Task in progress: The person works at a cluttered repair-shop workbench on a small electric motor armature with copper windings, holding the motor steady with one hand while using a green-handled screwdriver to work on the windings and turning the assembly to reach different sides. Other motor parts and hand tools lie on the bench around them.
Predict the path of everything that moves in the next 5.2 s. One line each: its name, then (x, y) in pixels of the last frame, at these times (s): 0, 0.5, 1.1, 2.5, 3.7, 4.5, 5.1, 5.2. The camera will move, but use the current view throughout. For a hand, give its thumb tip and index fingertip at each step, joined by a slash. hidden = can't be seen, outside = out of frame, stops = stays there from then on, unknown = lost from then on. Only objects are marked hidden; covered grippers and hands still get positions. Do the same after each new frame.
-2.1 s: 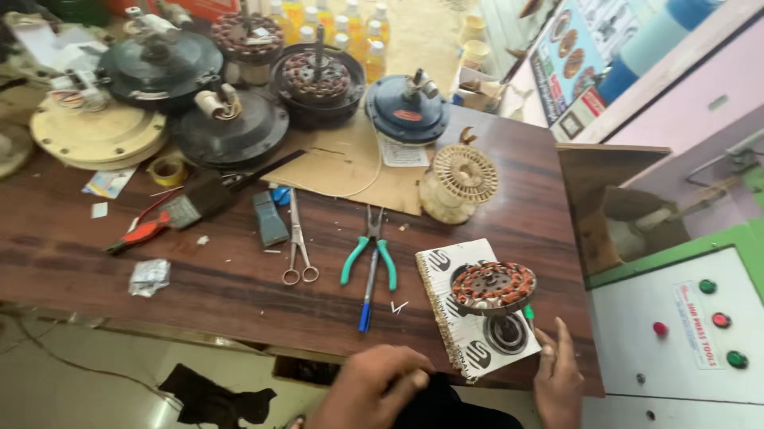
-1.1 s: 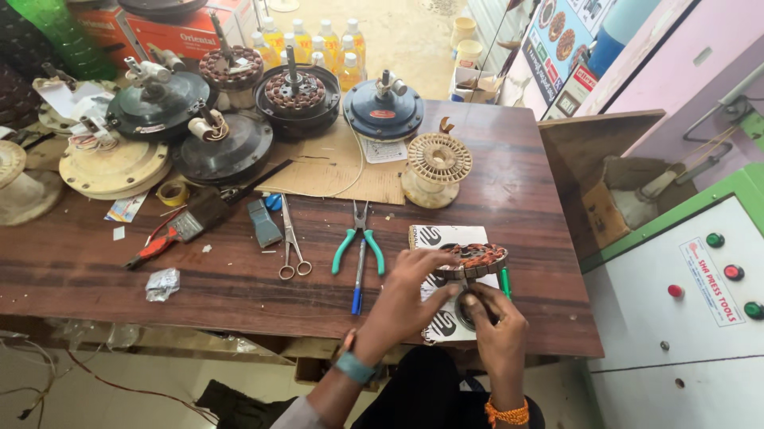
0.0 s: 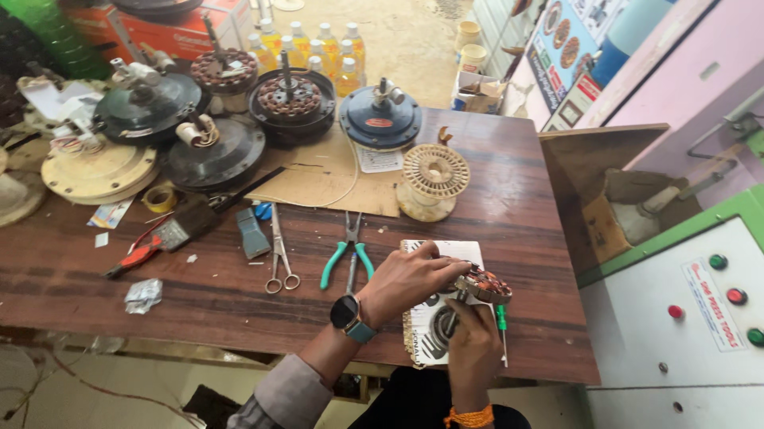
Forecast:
copper-wound motor armature on shaft: (476, 282) (455, 280) (451, 280) (446, 275) (446, 275) (445, 272) (449, 276) (449, 277)
left hand: (444, 278)/(470, 261) (428, 295)/(444, 273) (433, 290)/(449, 271) (410, 340)/(422, 323) (445, 304)/(446, 301) (435, 295)/(421, 277) (447, 295)/(454, 274) (446, 295)/(455, 274)
right hand: (463, 311)/(451, 298) (462, 322)/(443, 306) (460, 327)/(439, 308) (465, 324)/(466, 312) (463, 317)/(465, 306) (473, 249)/(474, 247) (463, 302)/(466, 294) (458, 305)/(462, 295)

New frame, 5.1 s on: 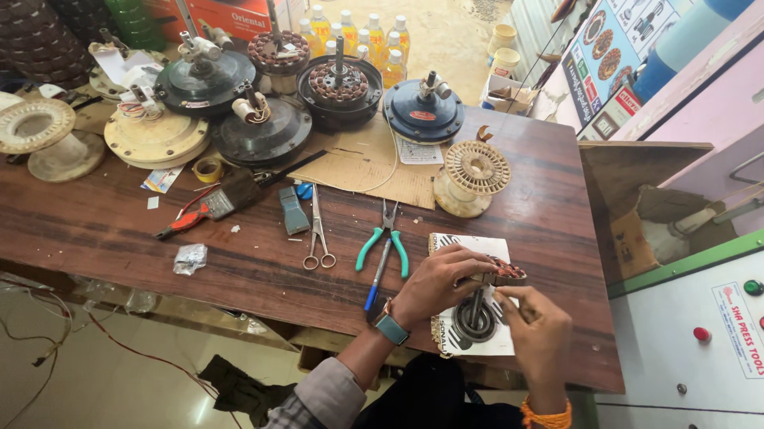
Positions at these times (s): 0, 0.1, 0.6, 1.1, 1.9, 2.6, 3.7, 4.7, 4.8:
copper-wound motor armature on shaft: (489, 269) (489, 270) (483, 270) (491, 273) (487, 271) (472, 269) (485, 271) stops
left hand: (485, 288)/(495, 268) (484, 287)/(495, 268) (477, 292)/(494, 265) (475, 286)/(501, 268) (473, 307)/(487, 298) (482, 291)/(470, 292) (480, 294)/(492, 270) (475, 291)/(466, 289) (475, 290)/(465, 288)
right hand: (500, 297)/(503, 289) (494, 299)/(499, 290) (507, 274)/(509, 270) (493, 297)/(498, 290) (484, 325)/(486, 315) (491, 270)/(495, 261) (500, 292)/(505, 285) (496, 305)/(502, 299) (497, 282)/(504, 275)

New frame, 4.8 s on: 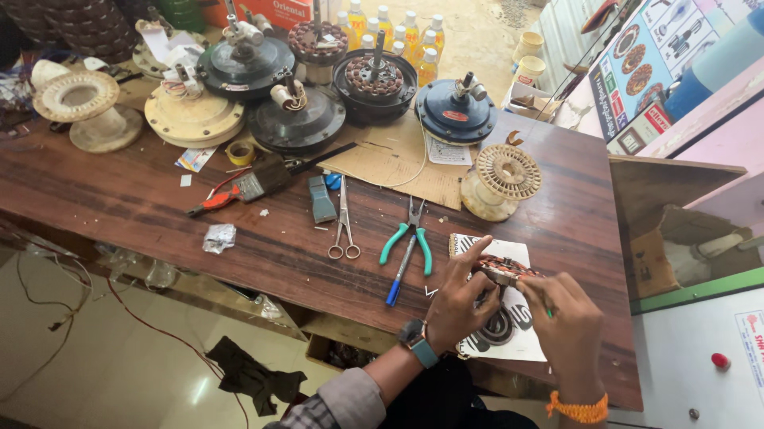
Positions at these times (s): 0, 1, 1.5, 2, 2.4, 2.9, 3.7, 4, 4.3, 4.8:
left hand: (498, 291)/(488, 289) (502, 293)/(514, 273) (493, 299)/(517, 293) (494, 304)/(504, 300) (499, 289)/(489, 283) (505, 290)/(499, 278) (503, 291)/(514, 267) (501, 291)/(513, 270) (492, 302)/(516, 298) (495, 291)/(482, 288)
right hand: (520, 286)/(529, 279) (536, 295)/(542, 285) (502, 307)/(507, 303) (504, 324)/(509, 317) (518, 294)/(524, 287) (519, 254)/(524, 248) (524, 297)/(531, 289) (512, 301)/(516, 297) (503, 312)/(507, 306) (518, 305)/(523, 299)

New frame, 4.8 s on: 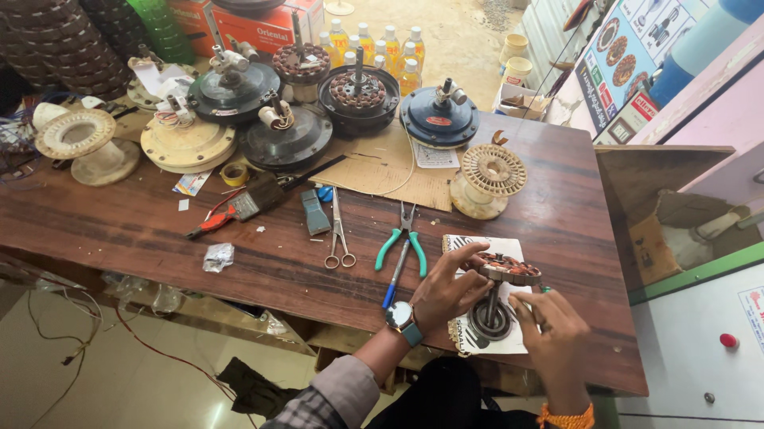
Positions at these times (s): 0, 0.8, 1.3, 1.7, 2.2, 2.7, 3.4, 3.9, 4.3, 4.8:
left hand: (489, 287)/(477, 285) (498, 284)/(483, 276) (504, 288)/(512, 262) (491, 290)/(506, 265) (487, 291)/(508, 264) (483, 288)/(508, 290) (492, 287)/(483, 279) (493, 299)/(485, 295) (491, 302)/(485, 299) (489, 312)/(483, 311)
right hand: (513, 299)/(518, 292) (507, 256)/(508, 252) (528, 254)/(532, 252) (522, 284)/(527, 274) (518, 290)/(525, 285) (502, 312)/(502, 306) (515, 282)/(519, 274) (501, 315)/(504, 306) (499, 322)/(503, 314) (506, 324)/(511, 314)

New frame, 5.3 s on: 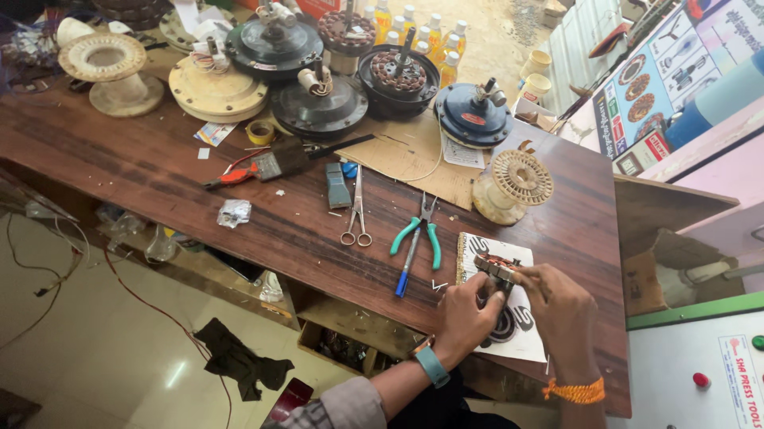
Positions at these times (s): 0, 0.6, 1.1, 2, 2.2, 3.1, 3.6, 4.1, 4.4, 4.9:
copper-wound motor armature on shaft: (504, 271) (506, 271) (520, 280) (515, 278) (515, 276) (510, 274) (517, 278) stops
left hand: (501, 294)/(491, 295) (501, 297)/(494, 293) (517, 292)/(532, 247) (506, 295)/(525, 282) (499, 304)/(515, 298) (505, 287)/(497, 284) (518, 300)/(520, 263) (507, 291)/(522, 270) (507, 291)/(521, 269) (498, 303)/(510, 297)
right hand: (518, 276)/(525, 272) (520, 258)/(522, 255) (550, 254)/(560, 250) (510, 308)/(515, 305) (507, 317)/(511, 311) (521, 261)/(526, 257) (534, 255)/(538, 252) (536, 297)/(541, 292) (528, 299)/(533, 293) (505, 321)/(511, 313)

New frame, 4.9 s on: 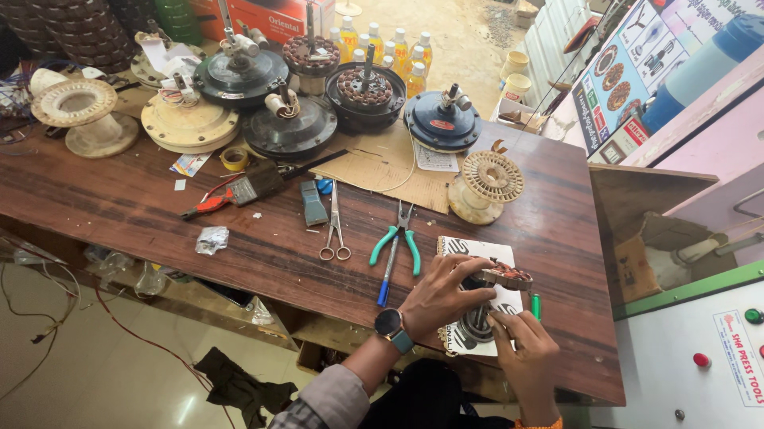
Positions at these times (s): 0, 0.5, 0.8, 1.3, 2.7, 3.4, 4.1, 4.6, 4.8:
left hand: (482, 302)/(492, 295) (485, 288)/(475, 284) (489, 286)/(477, 282) (498, 288)/(505, 268) (487, 285)/(479, 279) (489, 286)/(504, 266) (485, 285)/(500, 267) stops
right hand: (491, 320)/(495, 311) (498, 269)/(505, 266) (500, 253)/(505, 249) (532, 285)/(533, 279) (499, 255)/(503, 252) (539, 274)/(539, 268) (521, 290)/(525, 288) (511, 294)/(514, 293) (509, 289)/(512, 290)

